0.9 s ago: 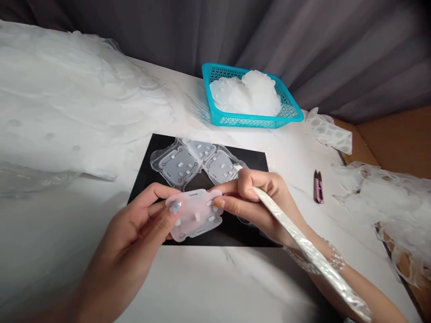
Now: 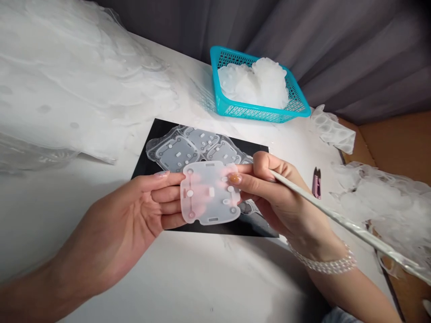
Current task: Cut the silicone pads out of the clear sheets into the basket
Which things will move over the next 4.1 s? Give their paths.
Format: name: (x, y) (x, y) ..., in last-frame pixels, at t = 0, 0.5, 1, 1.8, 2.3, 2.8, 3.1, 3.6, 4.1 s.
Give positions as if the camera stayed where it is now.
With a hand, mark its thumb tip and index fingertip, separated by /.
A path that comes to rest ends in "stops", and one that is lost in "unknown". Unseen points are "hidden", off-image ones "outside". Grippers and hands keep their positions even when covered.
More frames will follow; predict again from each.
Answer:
white-handled craft knife: (330, 215) (337, 195) (313, 197) (299, 198) (325, 172) (278, 192) (293, 212) (401, 115) (189, 108)
clear silicone sheet: (205, 154) (205, 154) (205, 154) (217, 164) (223, 168) (220, 168) (222, 170) (269, 166) (218, 201)
translucent silicone pad: (210, 193) (223, 176) hidden hidden hidden hidden hidden hidden hidden
translucent silicone pad: (176, 154) (176, 154) (176, 154) (186, 159) (196, 164) (197, 166) (197, 166) (263, 214) (264, 200)
translucent silicone pad: (201, 138) (201, 138) (201, 138) (203, 142) (207, 142) (208, 143) (213, 145) (245, 168) (218, 245)
translucent silicone pad: (224, 154) (224, 154) (224, 154) (228, 156) (235, 156) (234, 157) (235, 158) (270, 134) (205, 180)
left hand: (172, 171)/(198, 176) (160, 169)/(183, 169) (153, 119)/(165, 120) (191, 137)/(185, 133) (189, 171)/(197, 154) (195, 128)/(187, 119) (214, 131)/(208, 126) (260, 184)/(254, 164) outside
right hand: (229, 177)/(270, 187) (248, 158)/(281, 171) unknown

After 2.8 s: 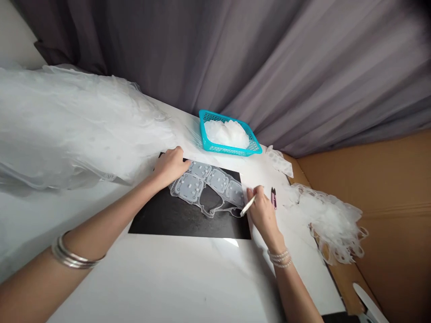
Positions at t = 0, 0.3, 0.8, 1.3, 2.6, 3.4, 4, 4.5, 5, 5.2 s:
white-handled craft knife: (249, 205) (260, 220) (292, 158) (198, 154) (264, 228) (249, 261) (235, 265) (305, 211) (305, 277) (318, 266)
clear silicone sheet: (207, 188) (209, 190) (237, 183) (210, 200) (201, 186) (201, 185) (202, 185) (202, 187) (209, 183) (210, 185)
translucent silicone pad: (189, 188) (189, 188) (239, 219) (237, 205) (237, 205) (237, 205) (237, 205) (258, 207) (252, 208) (234, 216)
translucent silicone pad: (199, 170) (203, 171) (224, 184) (211, 225) hidden hidden hidden hidden hidden hidden
translucent silicone pad: (218, 180) (218, 181) (238, 164) (197, 197) stops
left hand: (190, 160)/(184, 153) (204, 161)/(199, 158) (231, 189)/(228, 181) (264, 319)/(276, 310) (221, 237)/(225, 217) (222, 235)/(224, 219) (220, 235)/(223, 219) (215, 238)/(222, 219) (236, 191)/(246, 210) (232, 203)/(241, 208)
right hand: (248, 192)/(251, 197) (255, 205)/(263, 209) (285, 143)/(294, 145) (200, 134)/(196, 140) (238, 213)/(234, 209) (233, 228)/(227, 224) (229, 228)/(220, 214) (279, 199)/(276, 197) (255, 246)/(243, 232) (273, 231)/(258, 228)

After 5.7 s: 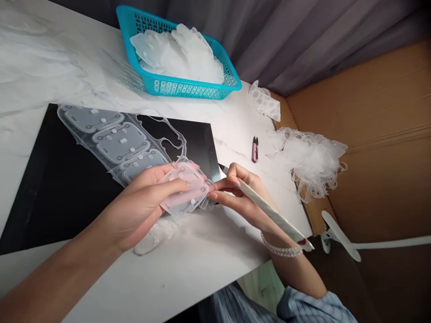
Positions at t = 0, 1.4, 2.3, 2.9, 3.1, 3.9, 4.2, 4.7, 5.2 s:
white-handled craft knife: (264, 206) (280, 192) (238, 214) (243, 214) (242, 210) (254, 190) (250, 192) (240, 206) (274, 217)
clear silicone sheet: (141, 148) (147, 150) (147, 153) (150, 154) (149, 153) (154, 153) (150, 151) (149, 161) (149, 157)
translucent silicone pad: (184, 188) (183, 183) (183, 186) (184, 186) (189, 191) (195, 217) (189, 215) (191, 258) (188, 207)
left hand: (192, 176)/(205, 170) (201, 176)/(202, 172) (202, 184)/(197, 185) (204, 187)/(199, 189) (206, 191)/(204, 198) (208, 210)/(197, 226) (206, 205)/(196, 221) (221, 245)/(221, 248) (215, 204)/(215, 206)
right hand: (208, 192)/(237, 188) (210, 182)/(204, 182) (199, 182)/(199, 185) (205, 180)/(207, 187) (207, 177)/(207, 184) (202, 179)/(201, 196) (201, 183)/(208, 197) (202, 177)/(200, 183) (238, 167)/(219, 172)

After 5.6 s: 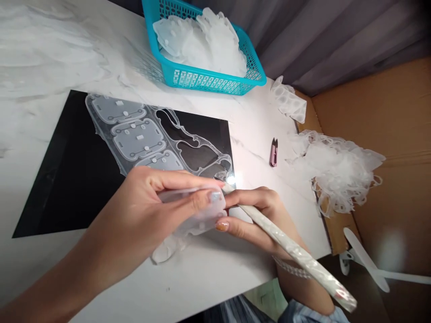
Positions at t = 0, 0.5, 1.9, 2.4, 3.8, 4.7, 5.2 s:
white-handled craft knife: (286, 244) (283, 244) outside (242, 183) (222, 196) (246, 183) (238, 182)
clear silicone sheet: (164, 148) (164, 148) (164, 148) (157, 182) (121, 149) (99, 178) (100, 177)
translucent silicone pad: (194, 211) (192, 191) hidden hidden hidden hidden hidden
translucent silicone pad: hidden hidden hidden (191, 216) (203, 153) (206, 161) (206, 161)
translucent silicone pad: (162, 163) (162, 163) (162, 163) (166, 221) (165, 168) hidden hidden
left hand: (219, 190)/(215, 184) (200, 165)/(199, 167) (78, 59)/(96, 55) (135, 116)/(126, 110) (138, 171)/(166, 148) (187, 201)/(199, 177) (186, 201)/(200, 178)
right hand: (209, 229)/(210, 219) (209, 218)/(212, 207) outside (217, 170)/(238, 173) (215, 183)/(217, 181) (208, 176)/(203, 177) (205, 175)/(197, 175)

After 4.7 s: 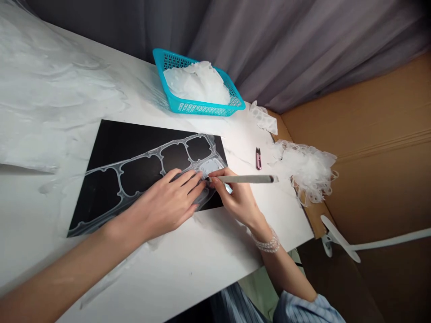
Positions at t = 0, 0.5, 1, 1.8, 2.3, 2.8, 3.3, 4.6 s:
white-handled craft knife: (242, 179) (237, 180) (244, 177) (243, 172) (237, 178) (219, 215) (262, 188) (266, 208)
translucent silicone pad: (211, 167) (211, 167) (211, 167) (211, 167) (211, 167) (211, 167) (217, 164) (200, 186)
left hand: (199, 200)/(205, 181) (198, 200)/(205, 181) (197, 200)/(206, 182) (197, 201)/(205, 182) (198, 201)/(204, 182) (198, 201)/(202, 185) (196, 202)/(205, 183) (220, 182)/(218, 163)
right hand: (215, 178)/(210, 179) (212, 177)/(205, 178) (213, 179)/(216, 176) (210, 175)/(208, 180) (209, 176)/(207, 181) (207, 185)/(202, 186) (226, 173)/(215, 169) (219, 183)/(243, 180)

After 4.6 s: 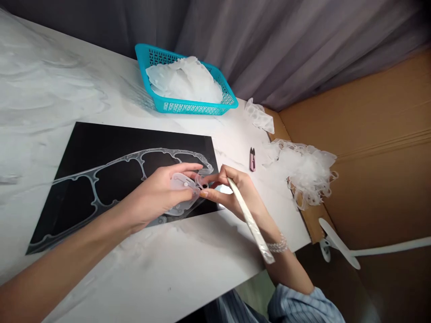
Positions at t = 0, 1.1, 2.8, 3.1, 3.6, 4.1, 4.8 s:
white-handled craft knife: (249, 220) (234, 236) (229, 90) (234, 98) (214, 125) (212, 139) (209, 169)
clear silicone sheet: (125, 188) (127, 186) (144, 194) (148, 191) (145, 183) (145, 188) (133, 175)
translucent silicone pad: hidden hidden (179, 194) (175, 184) (179, 163) (176, 165) (168, 159)
left hand: (202, 189)/(204, 167) (200, 197)/(201, 167) (169, 154)/(161, 145) (188, 144)/(183, 138) (173, 128)/(174, 119) (146, 159)/(153, 164) (164, 197)/(171, 173)
right hand: (199, 191)/(228, 187) (207, 191)/(225, 202) (224, 82)/(223, 87) (223, 94)/(224, 101) (212, 111)/(216, 105) unknown

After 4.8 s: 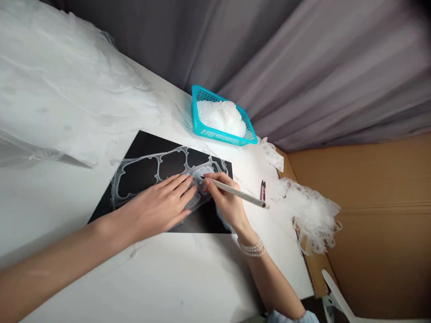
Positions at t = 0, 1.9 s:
white-handled craft knife: (236, 192) (288, 181)
translucent silicone pad: (202, 175) (251, 175)
right hand: (206, 179)/(204, 178) (269, 170)/(265, 173)

